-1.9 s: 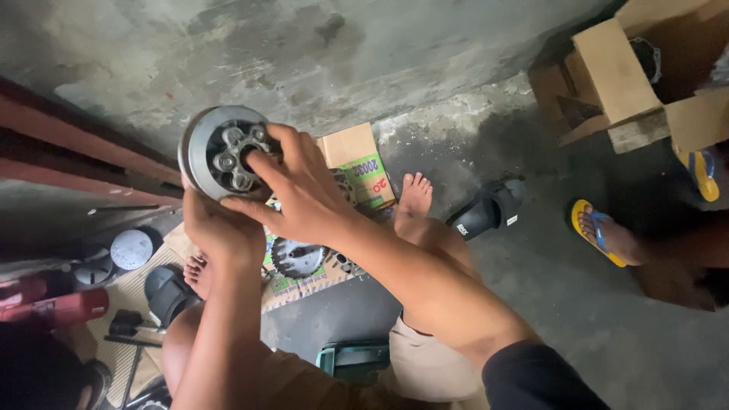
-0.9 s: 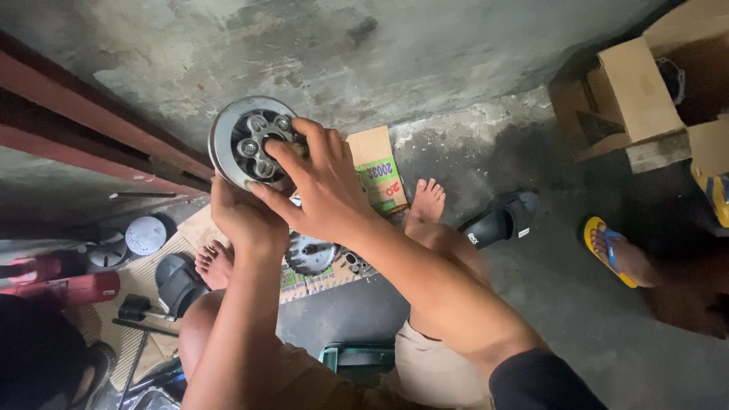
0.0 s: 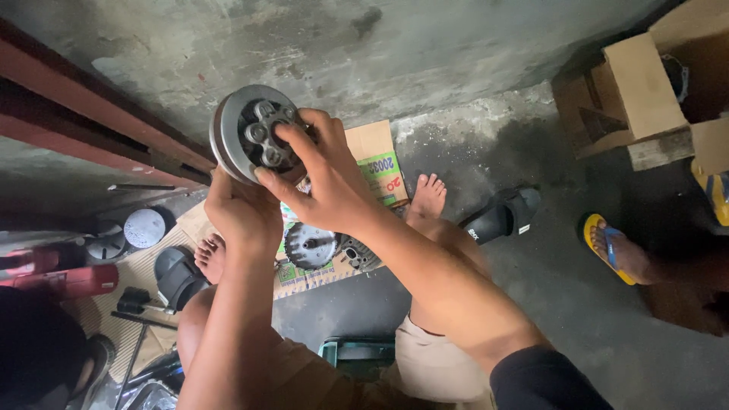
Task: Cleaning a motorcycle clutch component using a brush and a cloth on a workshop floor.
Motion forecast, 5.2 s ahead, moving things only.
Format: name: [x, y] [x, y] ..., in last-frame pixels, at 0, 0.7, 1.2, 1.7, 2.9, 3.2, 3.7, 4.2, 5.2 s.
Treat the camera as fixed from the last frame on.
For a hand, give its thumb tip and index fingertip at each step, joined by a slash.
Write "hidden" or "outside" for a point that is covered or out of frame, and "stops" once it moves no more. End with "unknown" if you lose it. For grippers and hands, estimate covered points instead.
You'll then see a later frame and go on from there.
round metal clutch assembly: [259, 136] [261, 140] [257, 154] [236, 155] [263, 199] [276, 190] [271, 204] [274, 184] [274, 193]
thin greenish cloth strip: hidden hidden [229, 164] [200, 174] [184, 171] [201, 167] [207, 174] [213, 180] [235, 189]
left hand: [224, 162]/[244, 142] [231, 147]/[257, 155] [200, 146]/[231, 156] [161, 171]/[190, 171] [133, 160]/[176, 161] [157, 155]/[191, 169] [160, 159]/[195, 153] [143, 157]/[193, 136] [137, 157]/[185, 149]
right hand: [255, 178]/[275, 139] [274, 159]/[277, 169] [279, 162]/[261, 175] [255, 167]/[253, 163] [289, 180]/[310, 200] [284, 169]/[310, 202] [273, 189]/[323, 215] [297, 191]/[291, 185] [297, 196]/[317, 198]

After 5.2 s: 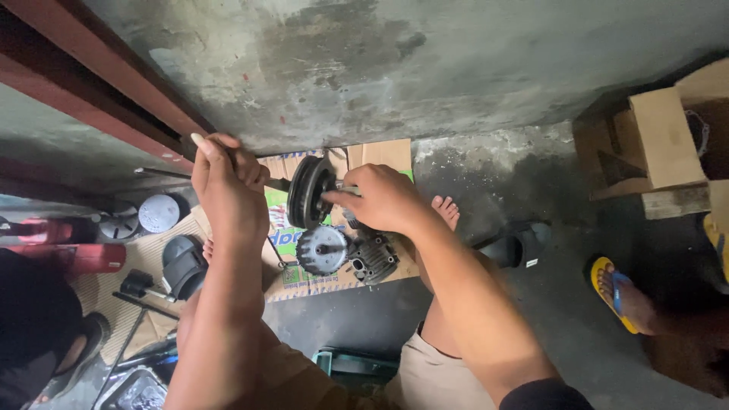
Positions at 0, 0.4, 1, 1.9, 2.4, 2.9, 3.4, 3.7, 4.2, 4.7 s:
round metal clutch assembly: [311, 191] [315, 185] [323, 200] [348, 204] [328, 210] [321, 203] [352, 211] [356, 217] [365, 194] [365, 206]
thin greenish cloth strip: [276, 183] [289, 184] [349, 173] [326, 154] [321, 171] [267, 174] [311, 156] [328, 182] [337, 187] [343, 179]
left hand: [194, 142]/[237, 140] [228, 142]/[267, 153] [272, 155]/[309, 174] [306, 158]/[323, 132] [287, 150]/[317, 172] [234, 153]/[274, 138] [316, 150]/[340, 134] [314, 155]/[334, 132] [349, 166]/[359, 145] [354, 171]/[350, 175]
right hand: [332, 198]/[348, 201] [353, 175]/[357, 183] [328, 176]/[344, 201] [335, 159]/[341, 154] [322, 176]/[327, 162] [326, 171]/[321, 173] [330, 173]/[330, 170] [328, 202]/[325, 187] [361, 156]/[357, 155] [361, 149]/[358, 154]

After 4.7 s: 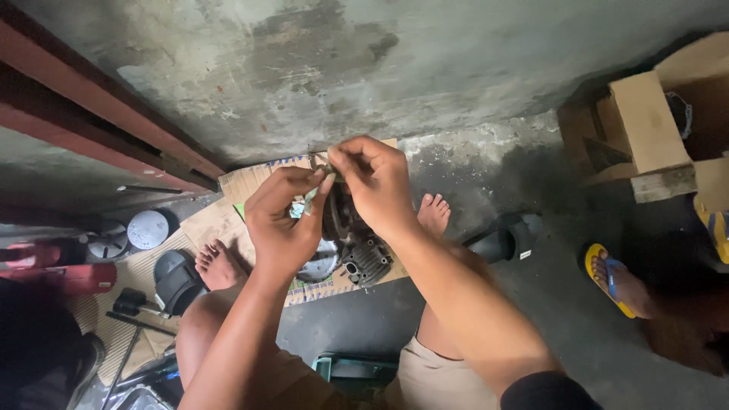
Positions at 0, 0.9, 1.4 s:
round metal clutch assembly: [341, 213] [321, 214] [321, 212]
thin greenish cloth strip: [317, 188] [299, 183] [299, 186]
left hand: [326, 179]/[321, 184] [284, 170]/[289, 187] [286, 171]/[289, 180]
right hand: [334, 155]/[332, 161] [314, 186]/[300, 178] [318, 194]/[323, 180]

